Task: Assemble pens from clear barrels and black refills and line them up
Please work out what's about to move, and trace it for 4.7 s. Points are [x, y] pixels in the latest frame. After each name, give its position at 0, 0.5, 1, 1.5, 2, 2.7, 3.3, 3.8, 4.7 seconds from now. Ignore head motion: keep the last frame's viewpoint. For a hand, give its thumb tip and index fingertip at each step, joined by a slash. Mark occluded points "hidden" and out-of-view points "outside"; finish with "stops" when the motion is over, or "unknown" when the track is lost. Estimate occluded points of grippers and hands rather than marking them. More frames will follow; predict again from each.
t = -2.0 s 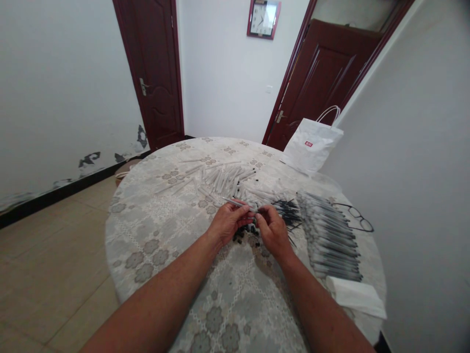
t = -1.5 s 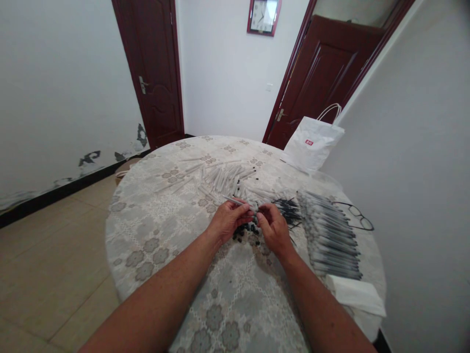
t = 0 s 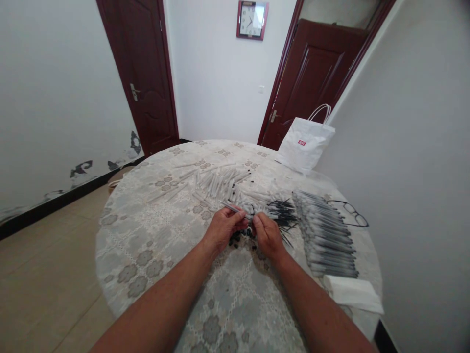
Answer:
clear pen with black refill: [236, 210] [238, 210] [243, 218] [243, 216] [249, 209] [246, 208] [236, 211] [241, 213] [320, 193]
left hand: [246, 212]/[242, 211] [246, 210]/[245, 211] [250, 226]/[250, 220] [248, 223]/[247, 219] [235, 206]/[232, 202] [232, 204]/[230, 200] [225, 200]/[225, 199] [232, 203]/[232, 200] [244, 216]/[246, 215]
right hand: [255, 218]/[255, 230] [258, 212]/[253, 226] [270, 210]/[265, 209] [278, 209]/[274, 208] [276, 211]/[271, 210] [266, 213]/[263, 210] [250, 223]/[245, 218] [247, 220]/[247, 225] [319, 193]/[314, 192]

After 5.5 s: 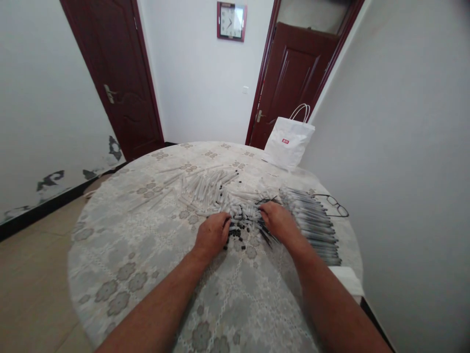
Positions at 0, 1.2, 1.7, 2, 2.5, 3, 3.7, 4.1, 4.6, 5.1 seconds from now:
clear pen barrel: hidden hidden hidden [227, 219] [227, 214] [225, 215] [226, 214] [221, 211] stops
black pen refill: hidden hidden hidden hidden hidden hidden [250, 216] [244, 215] [239, 215] [237, 215]
left hand: [231, 222]/[234, 219] [233, 225]/[235, 224] [235, 226]/[237, 220] [236, 221]/[237, 216] [228, 211]/[228, 214] [227, 211]/[226, 213] [229, 212]/[230, 216] [222, 207]/[224, 211] [220, 205]/[222, 209] [218, 204]/[220, 208]
right hand: [263, 211]/[260, 210] [252, 205]/[256, 206] [250, 217]/[248, 214] [243, 224]/[240, 218] [261, 215]/[256, 210] [251, 223]/[245, 218] [256, 219]/[251, 216] [246, 224]/[243, 215] [245, 224]/[240, 220] [247, 224]/[240, 220]

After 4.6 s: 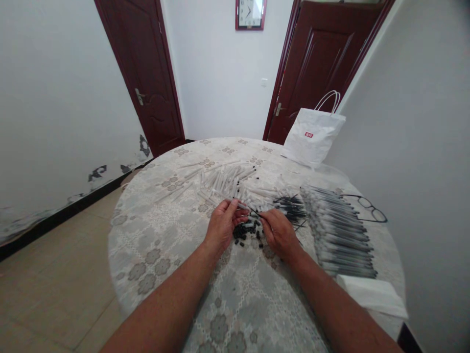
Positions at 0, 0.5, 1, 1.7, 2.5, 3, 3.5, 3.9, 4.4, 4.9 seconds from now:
clear pen barrel: [239, 205] [238, 204] [242, 207] [254, 222] [236, 205] [235, 206] [238, 208] stops
small black end plug: hidden [284, 282] [284, 282] [284, 282] [268, 249] [254, 212] [257, 213] [256, 213] [258, 215] hidden
left hand: [238, 200]/[239, 204] [236, 199]/[237, 203] [240, 201]/[240, 206] [262, 223]/[262, 224] [240, 204]/[240, 207] [243, 206]/[241, 205] [247, 210]/[247, 206] stops
right hand: [263, 221]/[257, 217] [265, 221]/[257, 217] [264, 221]/[258, 216] [270, 221]/[262, 205] [273, 253]/[270, 255] [258, 215]/[257, 212] [259, 215]/[259, 212] [259, 216]/[259, 212] [260, 215]/[258, 218] [260, 216]/[258, 220]

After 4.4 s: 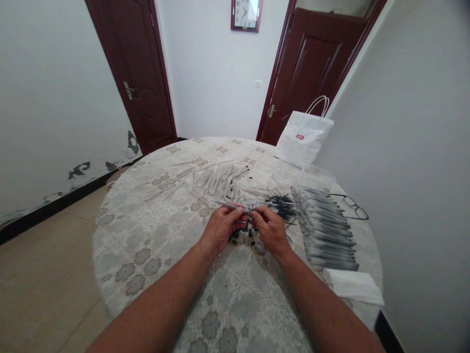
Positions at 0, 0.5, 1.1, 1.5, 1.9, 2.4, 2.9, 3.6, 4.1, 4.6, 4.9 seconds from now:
clear pen barrel: [234, 208] [235, 208] [232, 207] [236, 211] [233, 210] [234, 209] [229, 204] [228, 204] [233, 211] [238, 218] [237, 218]
left hand: [243, 209]/[243, 208] [243, 209]/[241, 209] [243, 212]/[240, 209] [248, 215]/[245, 213] [245, 213]/[244, 213] [245, 212]/[243, 212] [237, 205]/[235, 207] [235, 202]/[234, 206] [241, 208]/[246, 210] [254, 221]/[257, 228] [254, 222]/[256, 229]
right hand: [253, 213]/[251, 216] [253, 214]/[251, 218] [253, 215]/[250, 215] [255, 215]/[253, 225] [253, 219]/[252, 221] [254, 216]/[251, 224] [259, 213]/[256, 226] [295, 226]/[293, 226] [295, 232]/[291, 227] [267, 205]/[267, 198] [264, 209]/[264, 201]

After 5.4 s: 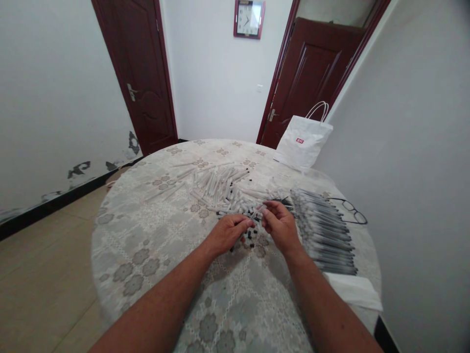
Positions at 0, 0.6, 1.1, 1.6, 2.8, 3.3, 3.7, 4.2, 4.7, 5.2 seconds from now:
clear pen barrel: [236, 218] [238, 219] [238, 220] [245, 210] [319, 193] hidden hidden hidden hidden hidden
left hand: [253, 222]/[256, 229] [254, 224]/[255, 234] [252, 226]/[253, 235] [246, 213]/[247, 220] [232, 213]/[232, 211] [231, 216]/[232, 213] [234, 220]/[235, 217] [241, 229]/[241, 227] [240, 223]/[239, 223] [234, 217]/[234, 216]
right hand: [264, 211]/[264, 205] [264, 212]/[264, 206] [257, 215]/[258, 211] [252, 217]/[251, 211] [318, 196]/[312, 191] [299, 199]/[296, 197] [261, 221]/[259, 218] [267, 222]/[265, 218] stops

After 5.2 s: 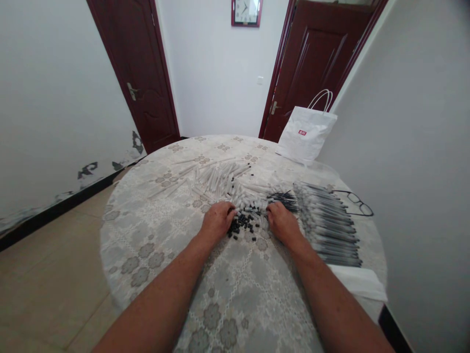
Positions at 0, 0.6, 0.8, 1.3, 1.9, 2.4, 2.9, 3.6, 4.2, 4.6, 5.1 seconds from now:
clear pen barrel: hidden hidden hidden [214, 205] [215, 199] [221, 210] [226, 207] [229, 208] [237, 210] [242, 216] [248, 216]
black pen refill: hidden hidden hidden hidden hidden [282, 198] [278, 199] [266, 203] [249, 211] hidden hidden
left hand: [235, 212]/[235, 210] [204, 203]/[207, 197] [213, 206]/[216, 201] [219, 206]/[220, 204] [223, 199]/[221, 196] [227, 205]/[229, 208] [229, 206]/[230, 211] [230, 207]/[229, 213] [233, 210]/[232, 207] [243, 218]/[243, 214] [238, 212]/[241, 212]
right hand: [269, 212]/[268, 212] [271, 206]/[268, 201] [271, 206]/[267, 200] [265, 209]/[262, 206] [264, 211]/[259, 205] [276, 201]/[274, 201] [283, 199]/[282, 200] [277, 201]/[275, 201] [265, 207]/[263, 201] [261, 209]/[249, 210] [264, 207]/[251, 204]

